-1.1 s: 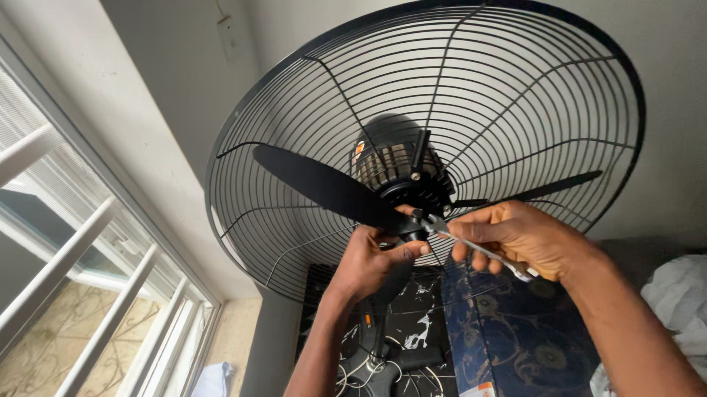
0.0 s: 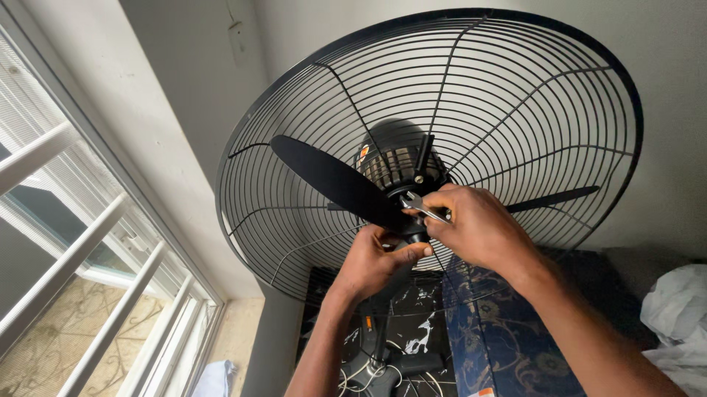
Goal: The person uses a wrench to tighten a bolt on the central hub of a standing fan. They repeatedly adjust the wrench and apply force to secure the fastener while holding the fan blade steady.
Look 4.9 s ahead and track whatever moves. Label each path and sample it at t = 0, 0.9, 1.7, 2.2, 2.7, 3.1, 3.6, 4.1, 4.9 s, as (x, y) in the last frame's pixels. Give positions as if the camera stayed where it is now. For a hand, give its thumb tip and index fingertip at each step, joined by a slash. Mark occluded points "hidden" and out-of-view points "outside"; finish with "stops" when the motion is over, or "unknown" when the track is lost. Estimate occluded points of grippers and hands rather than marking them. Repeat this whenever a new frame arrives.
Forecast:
silver open-ended wrench: (432, 214) (429, 215) (431, 212) (441, 198) (427, 211) (432, 211) (340, 259) (234, 348) outside
small metal bolt: hidden hidden hidden hidden hidden (416, 222) (350, 262) (280, 326) outside
left hand: (430, 253)/(422, 232) (430, 251)/(423, 226) (428, 252)/(422, 228) (429, 250)/(420, 214) (427, 252)/(418, 231) (427, 252)/(412, 226) (338, 268)/(346, 257) (280, 335)/(278, 320) outside
right hand: (425, 227)/(421, 209) (425, 227)/(425, 208) (415, 221)/(414, 206) (419, 206)/(431, 203) (424, 225)/(415, 210) (423, 229)/(418, 210) (364, 268)/(357, 252) (286, 325)/(282, 312) outside

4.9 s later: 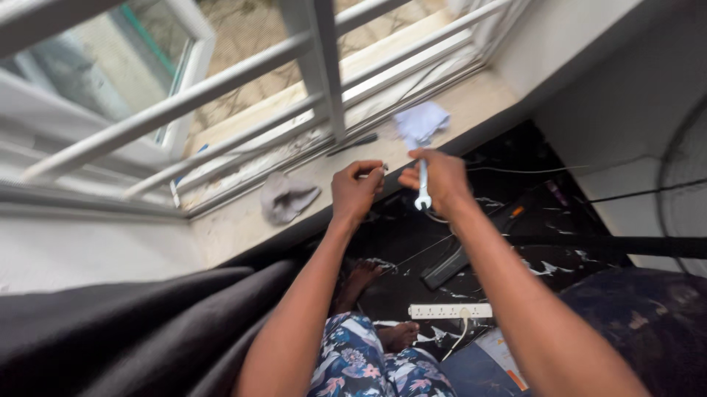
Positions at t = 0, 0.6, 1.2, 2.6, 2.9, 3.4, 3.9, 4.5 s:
silver open-ended wrench: (423, 181) (379, 172) (371, 164) (414, 204) (414, 204) hidden hidden hidden
small metal bolt: (384, 168) (351, 180) (351, 172) hidden hidden hidden hidden hidden
left hand: (380, 170)/(381, 165) (349, 183)/(347, 177) (348, 175)/(347, 172) (622, 168)/(610, 169) outside/(694, 203) outside outside outside
right hand: (415, 151)/(410, 155) (401, 160)/(407, 156) (391, 169)/(397, 161) (602, 189)/(583, 181) (678, 230)/(644, 221) outside outside outside

